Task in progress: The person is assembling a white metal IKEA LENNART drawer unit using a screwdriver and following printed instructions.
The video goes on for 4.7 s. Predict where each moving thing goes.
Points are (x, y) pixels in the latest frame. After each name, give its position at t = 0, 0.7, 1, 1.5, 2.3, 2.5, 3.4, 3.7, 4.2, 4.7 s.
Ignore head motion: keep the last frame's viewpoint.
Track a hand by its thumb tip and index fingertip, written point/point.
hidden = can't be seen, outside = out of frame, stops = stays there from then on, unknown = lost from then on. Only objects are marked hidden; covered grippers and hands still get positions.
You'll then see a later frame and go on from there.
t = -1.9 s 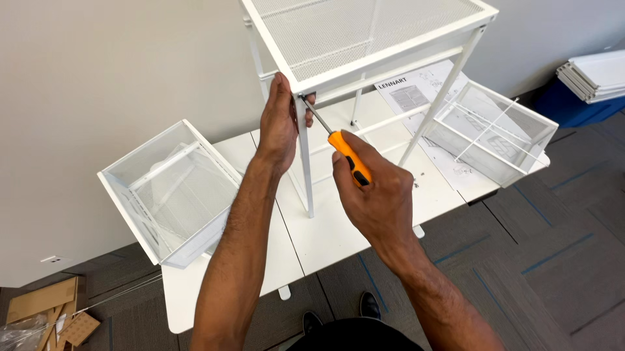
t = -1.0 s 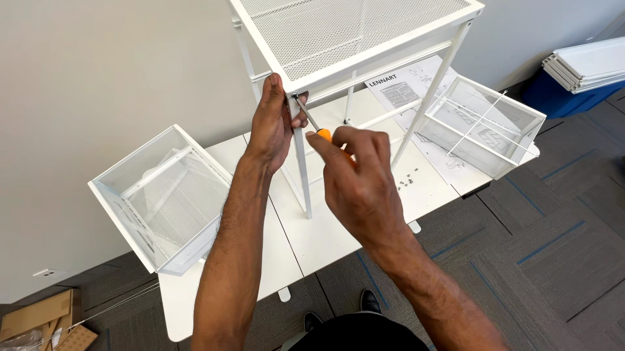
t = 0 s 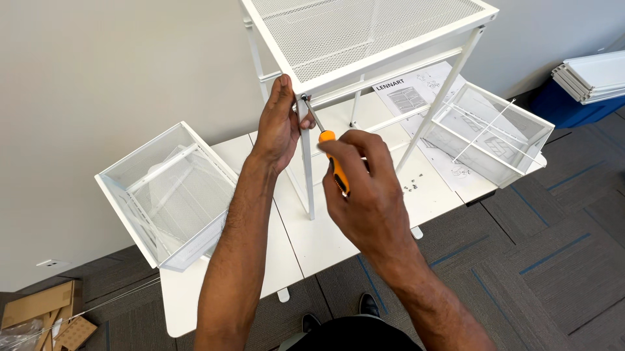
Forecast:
right hand: (340, 163)/(321, 143) (329, 155)/(327, 137) (327, 165)/(312, 144) (341, 154)/(326, 137) (337, 145)/(325, 122) (329, 149)/(328, 127) (337, 154)/(324, 133) (335, 147)/(329, 125) (333, 154)/(326, 131) (337, 151)/(328, 122)

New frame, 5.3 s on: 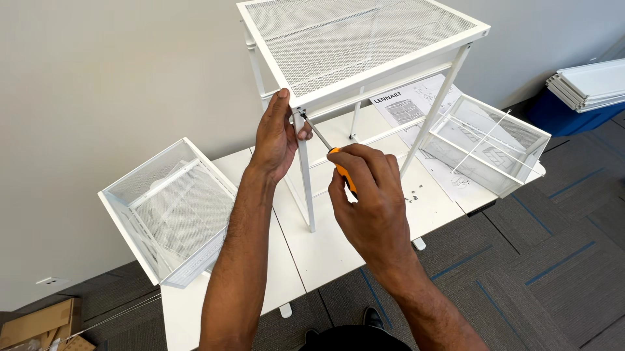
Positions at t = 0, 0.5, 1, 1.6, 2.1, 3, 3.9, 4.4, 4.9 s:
orange-handled screwdriver: (334, 153) (389, 182) (432, 197) (448, 207) (448, 206) (449, 154) (506, 32) (533, 34) (466, 140)
white mesh top panel: (352, 36) (352, 36) (352, 36) (352, 36) (352, 36) (352, 36) (347, 26) (352, 4) (227, 141)
small metal screw: (303, 114) (344, 145) (390, 180) (419, 199) hidden hidden hidden hidden hidden
left hand: (284, 93)/(296, 98) (282, 89)/(300, 97) (263, 104)/(267, 107) (417, 209)/(411, 203) (415, 208)/(412, 206) (265, 203)/(280, 211) (286, 73)/(292, 71) (280, 82)/(285, 67) (179, 279)/(176, 267)
right hand: (343, 173)/(331, 155) (392, 194)/(394, 179) (436, 206)/(434, 197) (450, 210)/(448, 206) (452, 209)/(449, 206) (451, 154)/(445, 155) (486, 10)/(478, 37) (504, 17)/(501, 39) (427, 158)/(410, 134)

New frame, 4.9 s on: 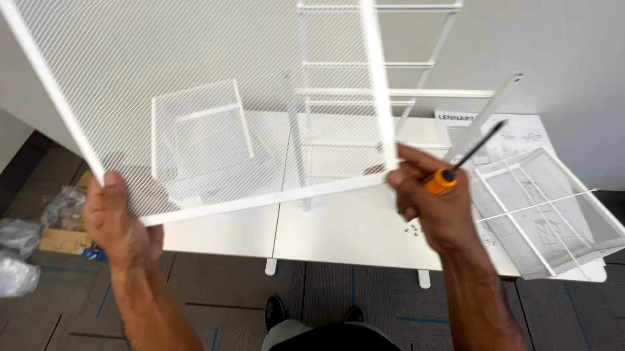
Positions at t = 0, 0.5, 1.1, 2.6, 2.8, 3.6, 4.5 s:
orange-handled screwdriver: (445, 177) (258, 179) (270, 161) (253, 162) (253, 163) (272, 166) (273, 166)
white mesh top panel: (215, 83) (151, 125) (205, 133) (196, 135) (196, 135) (211, 145) (209, 147)
left hand: (115, 174)/(123, 166) (65, 188)/(70, 190) (141, 155)/(147, 155) (128, 161)/(133, 164) (128, 162)/(135, 165) (151, 172)/(155, 175) (142, 163)/(147, 164)
right hand: (392, 177)/(394, 147) (238, 172)/(247, 166) (252, 156)/(265, 157) (239, 149)/(245, 160) (238, 152)/(245, 162) (259, 159)/(264, 165) (262, 160)/(266, 166)

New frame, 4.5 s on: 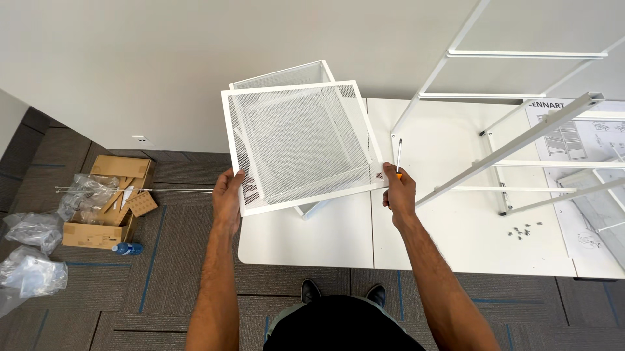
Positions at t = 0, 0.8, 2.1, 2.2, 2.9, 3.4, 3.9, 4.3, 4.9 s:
orange-handled screwdriver: (397, 174) (390, 143) (394, 154) (395, 155) (405, 156) (393, 158) (396, 159) (402, 160) (472, 238)
white mesh top panel: (302, 145) (292, 125) (294, 133) stops
left hand: (241, 171)/(240, 169) (233, 149)/(233, 148) (243, 163)/(238, 158) (246, 164)/(241, 160) (246, 166)/(240, 162) (234, 163)/(230, 158) (237, 164)/(234, 160) (233, 166)/(226, 160) (294, 187)/(284, 174)
right hand: (387, 167)/(383, 172) (379, 132)/(375, 143) (381, 147)/(380, 150) (382, 148)/(381, 151) (396, 146)/(391, 150) (379, 153)/(377, 156) (385, 153)/(382, 157) (396, 153)/(391, 159) (464, 219)/(453, 212)

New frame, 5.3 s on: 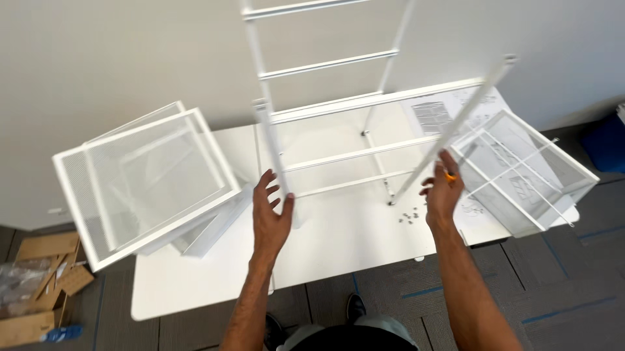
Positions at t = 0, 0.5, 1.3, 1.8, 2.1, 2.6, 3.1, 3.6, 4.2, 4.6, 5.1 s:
orange-handled screwdriver: (450, 175) (446, 182) (439, 111) (426, 108) (442, 129) (429, 175) (400, 229) (323, 229) (308, 227) (306, 225) (303, 224)
white metal drawer frame: (347, 125) (338, 128) (340, 121) (324, 125) (351, 119) (331, 130) (339, 142) (339, 142) (342, 145) stops
left hand: (290, 198)/(268, 173) (276, 169)/(268, 157) (429, 185)/(412, 158) (402, 190)/(395, 169) (353, 190)/(347, 167) (285, 195)/(279, 171) (276, 216)/(277, 195) (298, 239)/(295, 225) (302, 237)/(299, 231) stops
right hand: (440, 163)/(442, 152) (425, 174)/(422, 168) (430, 104)/(433, 96) (414, 101)/(412, 100) (422, 120)/(425, 119) (404, 174)/(412, 171) (394, 233)/(402, 215) (323, 234)/(321, 228) (310, 224)/(316, 227) (298, 222)/(313, 225) (307, 222)/(316, 227)

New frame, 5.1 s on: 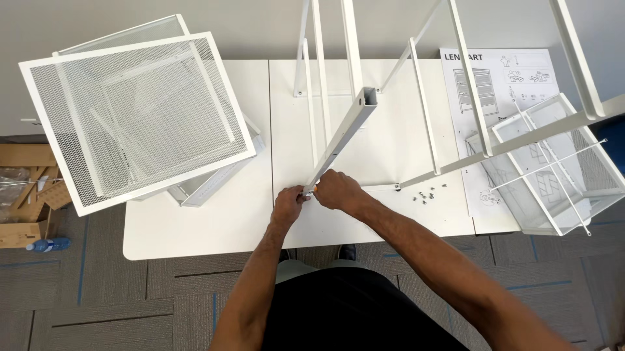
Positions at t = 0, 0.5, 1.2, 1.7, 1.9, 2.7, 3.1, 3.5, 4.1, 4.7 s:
orange-handled screwdriver: (315, 189) (320, 189) (321, 182) (322, 178) (322, 179) (320, 187) (318, 187) (316, 186) hidden hidden
right hand: (320, 188)/(328, 195) (320, 191)/(328, 187) (322, 186)/(320, 188) (315, 180)/(328, 178) (314, 182)/(328, 187) (313, 189)/(320, 182) (315, 185)/(329, 192) (325, 187)/(319, 184) (319, 185)/(330, 184) (327, 185)/(328, 172)

